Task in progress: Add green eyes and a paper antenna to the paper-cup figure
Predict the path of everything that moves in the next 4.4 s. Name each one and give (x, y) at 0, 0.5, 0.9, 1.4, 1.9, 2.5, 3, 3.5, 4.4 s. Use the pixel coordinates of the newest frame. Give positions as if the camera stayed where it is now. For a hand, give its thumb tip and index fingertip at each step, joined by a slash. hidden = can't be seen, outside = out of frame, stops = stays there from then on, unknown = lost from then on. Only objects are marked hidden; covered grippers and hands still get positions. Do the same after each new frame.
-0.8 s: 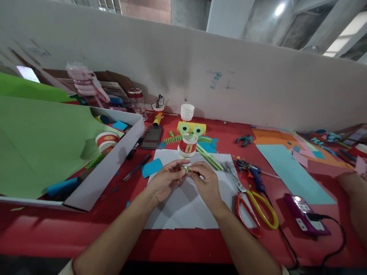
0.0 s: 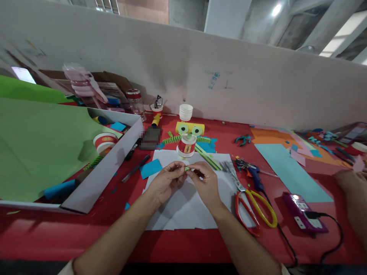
right hand: (187, 171)/(186, 168) (186, 175)/(184, 169) (190, 171)/(189, 169) (188, 174)/(187, 173) (191, 171)/(188, 168) (189, 171)/(190, 170) (190, 171)/(189, 173) (201, 170)/(198, 171) unknown

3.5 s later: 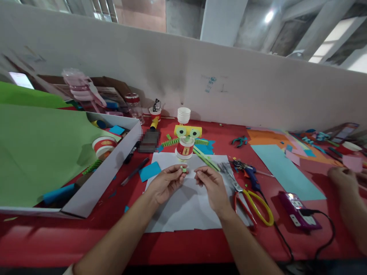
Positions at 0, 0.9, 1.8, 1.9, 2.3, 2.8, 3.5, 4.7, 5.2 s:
blue hot glue gun: (249, 171) hidden (221, 182) (220, 182) (218, 184) (218, 187) (217, 190) (215, 196) (209, 199)

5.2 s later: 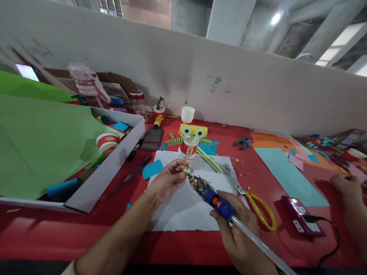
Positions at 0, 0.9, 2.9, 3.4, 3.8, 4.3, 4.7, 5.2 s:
small folded light-green paper strip: (188, 171) (187, 171) (187, 170) (193, 180) (191, 177) (188, 173) (190, 176) (190, 176)
blue hot glue gun: (214, 200) (210, 204) (253, 166) (251, 170) (249, 172) stops
left hand: (188, 175)/(186, 166) (187, 175)/(185, 165) (186, 173)/(184, 163) (193, 182)/(191, 173) (193, 180)/(187, 173) (188, 174)/(184, 169) (192, 177)/(188, 170) (190, 177)/(185, 173)
right hand: (217, 211)/(217, 194) (219, 211)/(215, 194) (250, 170)/(250, 177) (249, 169)/(249, 175) (248, 174)/(248, 177) (190, 177)/(188, 172) (190, 179)/(188, 175) (191, 180)/(188, 178)

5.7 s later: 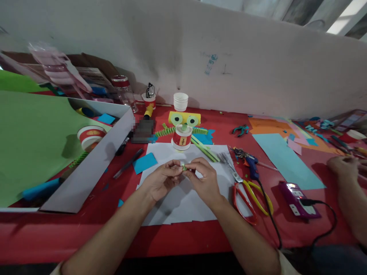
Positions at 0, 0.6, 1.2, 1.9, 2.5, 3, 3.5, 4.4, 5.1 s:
left hand: (184, 169)/(180, 165) (185, 170)/(179, 163) (186, 167)/(183, 166) (183, 167)/(176, 162) (182, 163)/(174, 162) (182, 163)/(179, 156) (184, 167)/(180, 165) (184, 164)/(180, 164) (188, 166)/(184, 167)
right hand: (186, 169)/(183, 168) (185, 169)/(181, 170) (188, 168)/(185, 169) (186, 167)/(183, 166) (186, 170)/(177, 164) (186, 164)/(187, 158) (185, 167)/(182, 165) (185, 167)/(183, 163) (187, 166)/(186, 164)

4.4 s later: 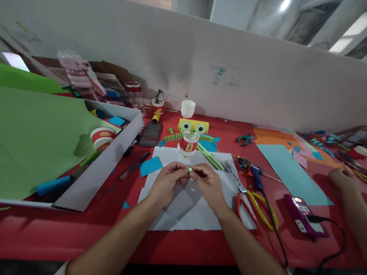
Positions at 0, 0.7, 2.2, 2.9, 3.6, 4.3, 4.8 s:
small folded light-green paper strip: (190, 170) (192, 171) (191, 173) (191, 177) (192, 174) (195, 169) (193, 169)
left hand: (190, 170)/(186, 170) (194, 173)/(190, 173) (191, 174)/(188, 169) (192, 176)/(178, 173) (193, 176)/(184, 172) (192, 175)/(189, 168) (192, 173)/(188, 167)

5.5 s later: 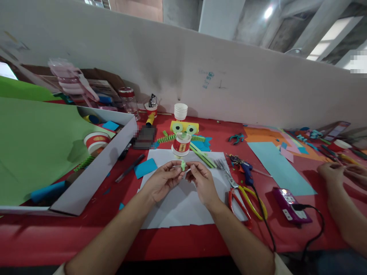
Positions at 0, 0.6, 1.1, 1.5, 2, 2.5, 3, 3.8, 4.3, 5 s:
small folded light-green paper strip: (183, 165) (183, 164) (182, 168) (182, 169) (181, 168) (182, 171) (179, 171) (180, 174) stops
left hand: (182, 170)/(180, 163) (186, 171)/(180, 164) (187, 174)/(185, 165) (185, 174)/(186, 166) (183, 173)/(182, 161) (183, 175)/(185, 168) (177, 175)/(183, 170) (162, 173)/(171, 168) (177, 179)/(181, 167) (178, 178)/(181, 167)
right hand: (191, 165)/(186, 165) (189, 167)/(186, 167) (189, 168)/(186, 167) (188, 169)/(185, 168) (186, 171)/(184, 168) (185, 170)/(183, 168) (193, 166)/(190, 167) (193, 166)/(191, 167) (201, 167)/(198, 168) (244, 176)/(247, 176)

